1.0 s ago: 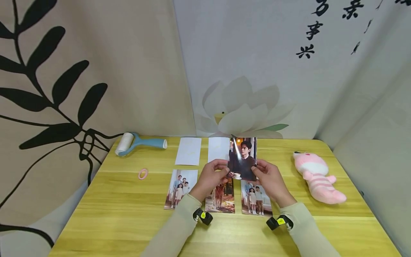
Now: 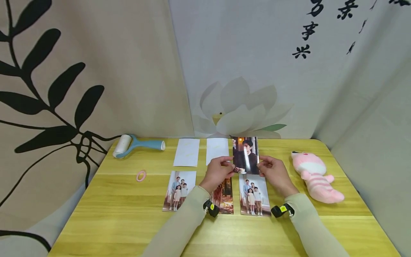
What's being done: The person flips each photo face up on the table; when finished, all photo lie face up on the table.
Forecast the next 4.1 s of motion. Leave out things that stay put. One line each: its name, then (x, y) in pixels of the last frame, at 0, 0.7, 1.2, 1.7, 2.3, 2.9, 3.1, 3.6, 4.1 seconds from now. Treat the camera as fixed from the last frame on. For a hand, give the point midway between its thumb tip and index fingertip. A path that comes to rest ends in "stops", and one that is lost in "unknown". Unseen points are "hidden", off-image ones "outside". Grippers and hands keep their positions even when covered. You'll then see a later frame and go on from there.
left hand: (231, 162) (232, 160) (231, 160) (227, 159) (207, 154) (203, 151) stops
right hand: (254, 161) (255, 159) (255, 159) (253, 156) (229, 153) (215, 154) (214, 155) stops

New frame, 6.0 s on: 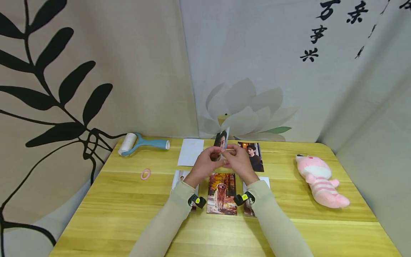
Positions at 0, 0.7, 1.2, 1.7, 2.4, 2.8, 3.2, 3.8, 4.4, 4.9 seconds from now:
photo of man in white shirt: (221, 144) (220, 146) (220, 147) (218, 148) (219, 148) (220, 152) stops
left hand: (222, 155) (218, 153) (203, 149) (203, 153) (204, 152) (206, 156) (206, 158) (204, 158) (194, 153) (178, 152)
right hand: (219, 148) (222, 149) (223, 150) (224, 151) (226, 154) (227, 157) (228, 159) (228, 159) (216, 156) (200, 155)

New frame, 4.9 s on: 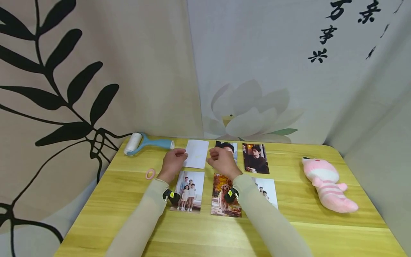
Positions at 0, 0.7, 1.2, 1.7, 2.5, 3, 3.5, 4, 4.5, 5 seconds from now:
golden retriever photo: (196, 154) (194, 153) (194, 152) (194, 150) (193, 149) (194, 147) (203, 146) (204, 148) (203, 150) (202, 151)
left hand: (183, 153) (178, 154) (178, 154) (180, 155) (181, 154) (186, 151) (199, 153) (205, 158) (198, 155) (185, 155)
right hand: (204, 156) (193, 159) (192, 161) (193, 159) (193, 159) (192, 152) (199, 147) (203, 151) (203, 153) (207, 151)

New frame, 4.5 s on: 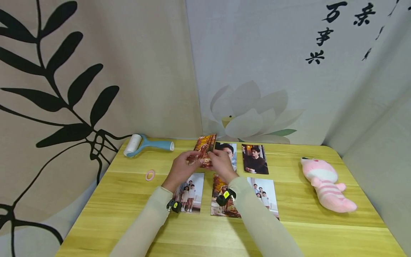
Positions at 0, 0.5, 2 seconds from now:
golden retriever photo: (203, 151) (202, 152) (195, 155)
left hand: (198, 156) (185, 156) (180, 156)

